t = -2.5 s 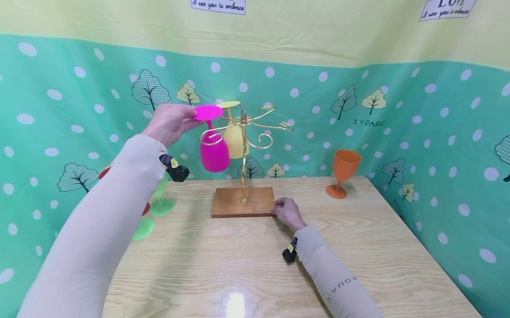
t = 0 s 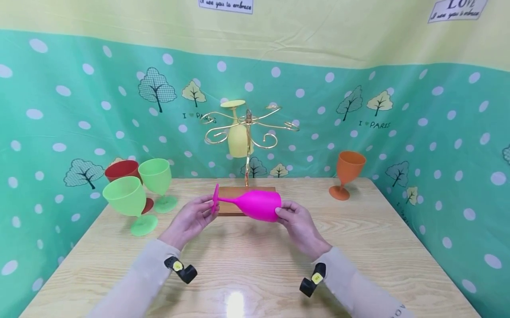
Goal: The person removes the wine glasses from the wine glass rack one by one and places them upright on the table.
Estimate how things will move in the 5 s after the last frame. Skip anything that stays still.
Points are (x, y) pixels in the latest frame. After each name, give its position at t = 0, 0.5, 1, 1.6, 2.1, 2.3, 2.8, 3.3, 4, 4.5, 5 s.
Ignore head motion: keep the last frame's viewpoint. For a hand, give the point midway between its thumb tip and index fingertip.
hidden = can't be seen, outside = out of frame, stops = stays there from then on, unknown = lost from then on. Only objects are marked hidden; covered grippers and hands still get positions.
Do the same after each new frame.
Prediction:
magenta plastic wine glass: (253, 204) (272, 214) (299, 203) (320, 169) (322, 164) (321, 164) (318, 169) (317, 171) (316, 171) (321, 168) (321, 168)
left hand: (210, 200) (216, 210) stops
right hand: (273, 210) (292, 214) (317, 201) (326, 169) (324, 163) (323, 162) (319, 164) (318, 166) (314, 161) (300, 171) (288, 189)

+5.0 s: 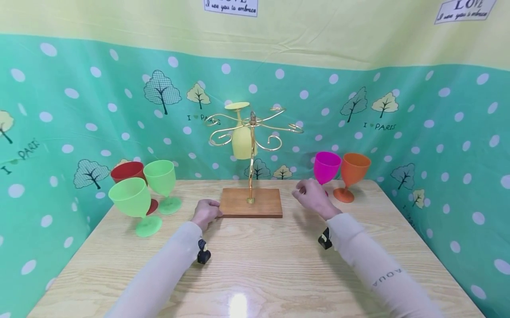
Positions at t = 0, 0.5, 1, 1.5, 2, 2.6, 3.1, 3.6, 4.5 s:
yellow plastic wine glass: (242, 138) (242, 138) (242, 138) (242, 138) (242, 138) (242, 138) (238, 138) (230, 139) (217, 141)
left hand: (217, 211) (216, 211) (206, 162) (191, 106) (206, 91) (223, 93) (221, 95) (212, 99) (203, 107)
right hand: (292, 190) (281, 203) (278, 207) stops

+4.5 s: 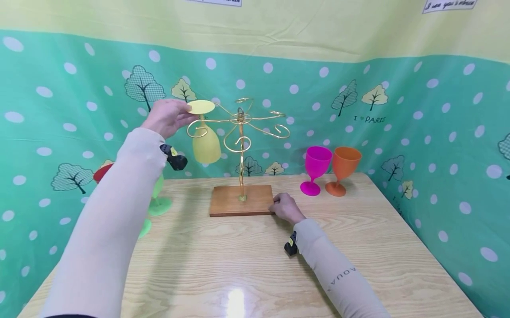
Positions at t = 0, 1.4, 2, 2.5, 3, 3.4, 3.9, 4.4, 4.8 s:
yellow plastic wine glass: (206, 139) (217, 135) (202, 148) (191, 158) (192, 179) (210, 192) (240, 204) (258, 213) (286, 208)
left hand: (188, 104) (197, 98) (177, 111) (160, 125) (155, 149) (167, 171) (191, 195) (211, 216) (217, 217)
right hand: (269, 205) (271, 207) (270, 207) (270, 207) (268, 203) (256, 210) (257, 213) (278, 216) (305, 213)

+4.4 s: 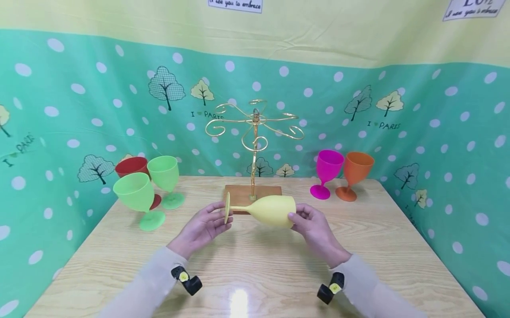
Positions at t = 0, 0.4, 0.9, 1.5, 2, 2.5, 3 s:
yellow plastic wine glass: (267, 210) (294, 207) (327, 190) (342, 185) stops
right hand: (286, 213) (313, 212) (336, 192) (346, 182) stops

